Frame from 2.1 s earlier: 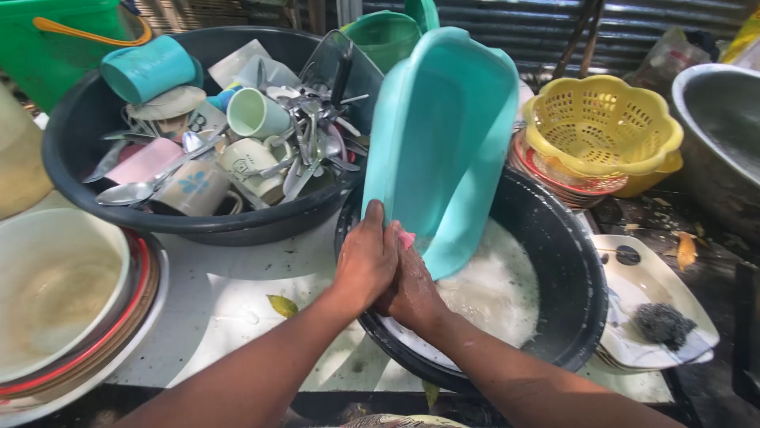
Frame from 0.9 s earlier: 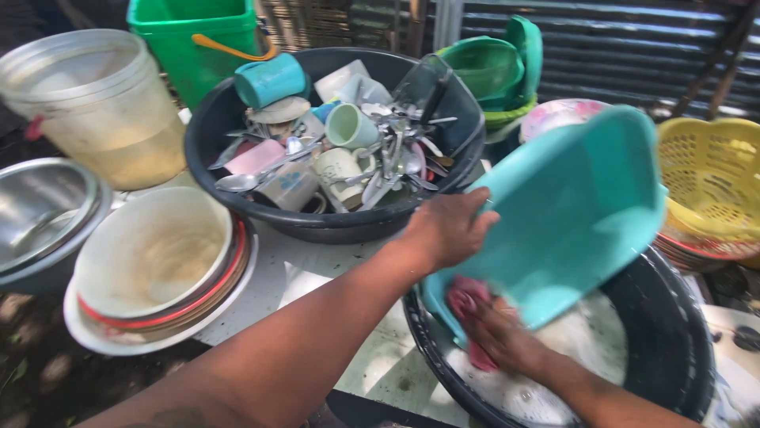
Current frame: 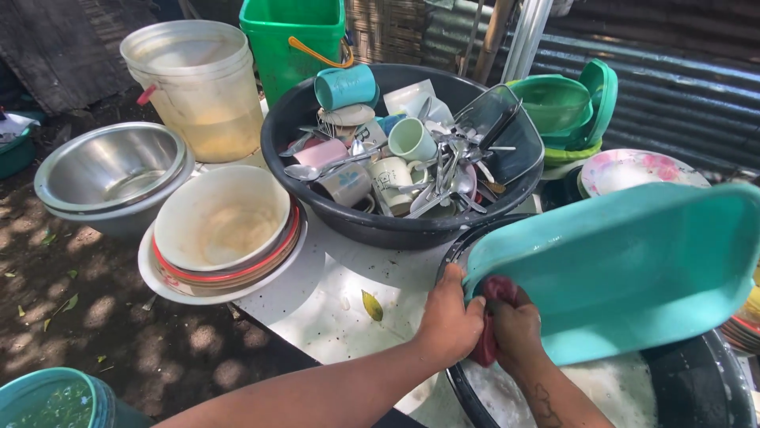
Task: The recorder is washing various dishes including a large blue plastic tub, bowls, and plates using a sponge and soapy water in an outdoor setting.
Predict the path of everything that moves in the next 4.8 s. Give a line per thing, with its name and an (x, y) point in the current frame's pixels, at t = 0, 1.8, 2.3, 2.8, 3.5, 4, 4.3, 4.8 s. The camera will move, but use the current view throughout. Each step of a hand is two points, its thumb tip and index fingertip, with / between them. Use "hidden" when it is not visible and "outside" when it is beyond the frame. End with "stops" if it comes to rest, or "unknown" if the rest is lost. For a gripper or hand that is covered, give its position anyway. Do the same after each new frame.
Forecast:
teal rectangular plastic tub: (617, 273) (653, 259) (683, 320) (663, 230) (523, 245) (529, 274) (528, 268) (518, 263)
pink dishcloth: (493, 309) hidden hidden hidden (637, 294) (605, 245) (576, 240) (585, 197)
left hand: (478, 301)/(462, 272) (474, 156)/(510, 201) (501, 211)/(495, 238) (518, 113)/(526, 148) (454, 168)/(452, 179) (483, 187)/(471, 204) (487, 174)/(472, 194) (474, 162)/(463, 183)

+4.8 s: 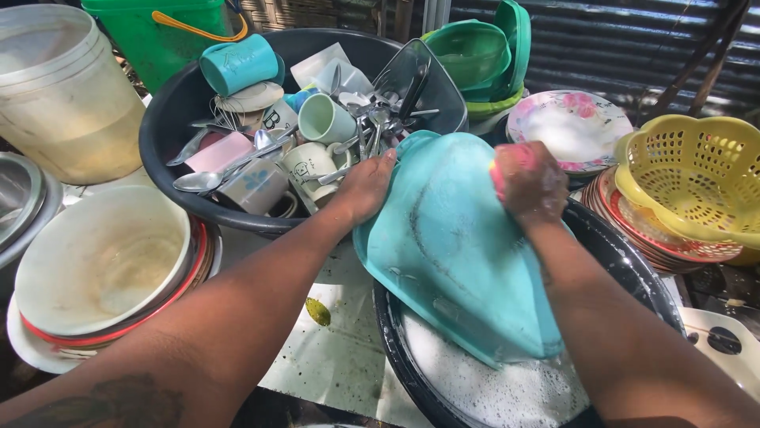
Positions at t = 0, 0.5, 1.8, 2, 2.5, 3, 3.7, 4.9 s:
teal rectangular plastic tub: (457, 247) (500, 267) (527, 244) (520, 248) (518, 229) (484, 272) (533, 279) (524, 280)
pink dishcloth: (508, 169) (501, 148) (622, 112) (584, 105) (665, 243) (546, 173) (654, 269) (531, 205)
left hand: (394, 151)/(390, 172) (442, 102)/(450, 152) (500, 78)/(471, 135) (490, 77)/(463, 133) (435, 92)/(416, 137) (510, 45)/(474, 109) (551, 81)/(512, 135) (448, 148)/(452, 193)
right hand: (494, 156)/(502, 147) (471, 126)/(463, 122) (564, 99)/(588, 89) (545, 99)/(583, 85) (635, 183)/(615, 188) (530, 122)/(518, 101) (663, 227)/(632, 213) (521, 184)/(531, 196)

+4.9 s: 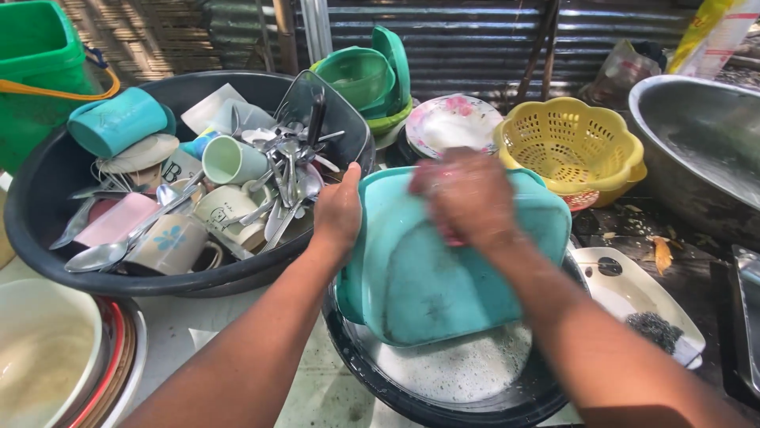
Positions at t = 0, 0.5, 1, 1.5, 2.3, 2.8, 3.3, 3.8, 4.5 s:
teal rectangular plastic tub: (449, 262) (441, 263) (459, 256) (468, 233) (481, 239) (490, 225) (476, 234) (457, 235) (469, 242)
pink dishcloth: (433, 196) (414, 202) (573, 223) (545, 154) (580, 131) (625, 199) (514, 134) (500, 146) (495, 144)
left hand: (353, 164)/(369, 203) (354, 169)/(361, 203) (365, 170)/(359, 201) (456, 128)/(435, 169) (448, 145)/(428, 199) (418, 150)/(416, 202) (475, 39)/(457, 102) (464, 27)/(448, 91) (462, 28)/(450, 114)
right hand: (421, 181)/(431, 188) (394, 196)/(411, 180) (552, 188)/(544, 189) (504, 125)/(513, 114) (532, 111)/(556, 96) (602, 147)/(592, 149) (483, 120)/(506, 73) (477, 129)/(495, 77) (473, 106)/(484, 90)

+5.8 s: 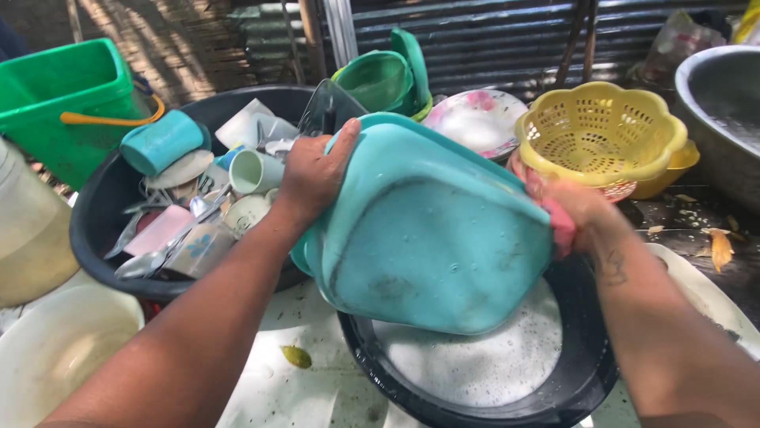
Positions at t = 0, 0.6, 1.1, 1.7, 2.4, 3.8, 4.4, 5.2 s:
teal rectangular plastic tub: (427, 232) (435, 223) (436, 254) (435, 264) (403, 257) (440, 251) (427, 264) (430, 253)
pink dishcloth: (558, 226) (537, 272) (494, 232) (445, 230) (487, 290) stops
steel wool scourer: (696, 326) (696, 326) (696, 326) (696, 326) hidden (360, 243) (353, 203) (343, 238)
left hand: (354, 125)/(349, 162) (351, 134)/(346, 174) (333, 189)/(345, 215) (355, 213)/(359, 223) (341, 174)/(336, 188) (337, 207)/(344, 233) stops
right hand: (522, 201)/(524, 205) (520, 241)/(506, 247) (464, 216)/(479, 200) (448, 202)/(463, 213) (637, 258)/(634, 249) (363, 228)/(380, 239) (367, 180)/(378, 189) (354, 208)/(364, 217)

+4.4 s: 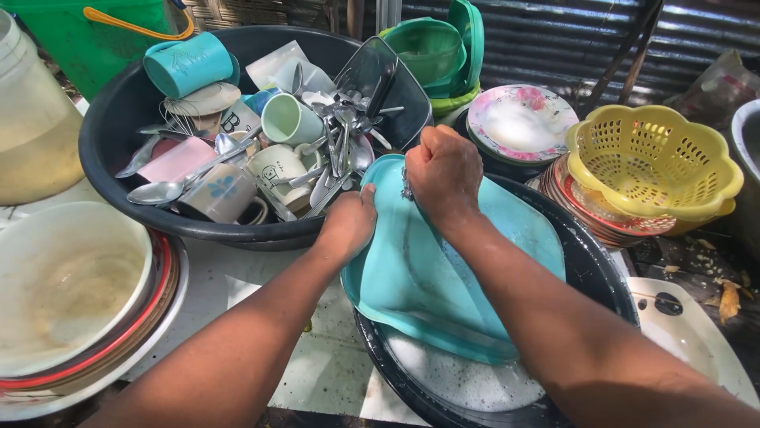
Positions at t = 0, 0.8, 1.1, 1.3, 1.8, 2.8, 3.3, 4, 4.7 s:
teal rectangular plastic tub: (449, 262) (456, 251) (450, 256) (443, 255) (443, 254) (442, 251) (459, 245) (455, 246) (460, 252)
steel wool scourer: (410, 187) (391, 223) (397, 178) (397, 177) (418, 170) (392, 170) hidden hidden (394, 229)
right hand: (418, 161)/(429, 174) (398, 189)/(408, 202) (409, 142)/(421, 156) (414, 146)/(423, 156) (430, 143)/(441, 158) (410, 146)/(421, 154) (402, 223)/(414, 235) (387, 256)/(398, 270) (411, 202)/(425, 217)

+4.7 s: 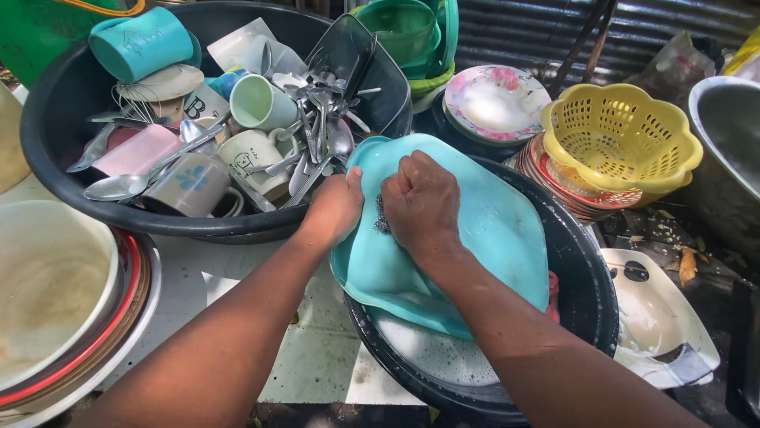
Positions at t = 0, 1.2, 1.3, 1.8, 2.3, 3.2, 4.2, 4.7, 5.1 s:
steel wool scourer: (384, 216) (489, 260) (458, 255) (429, 266) (396, 279) (471, 296) (491, 254) hidden hidden
right hand: (398, 188)/(413, 203) (499, 240)/(503, 255) (475, 231)/(481, 245) (440, 221)/(466, 188) (427, 238)/(452, 197) (507, 273)/(531, 257) (493, 233)/(515, 215) (522, 201)/(524, 196) (495, 163)/(480, 171)

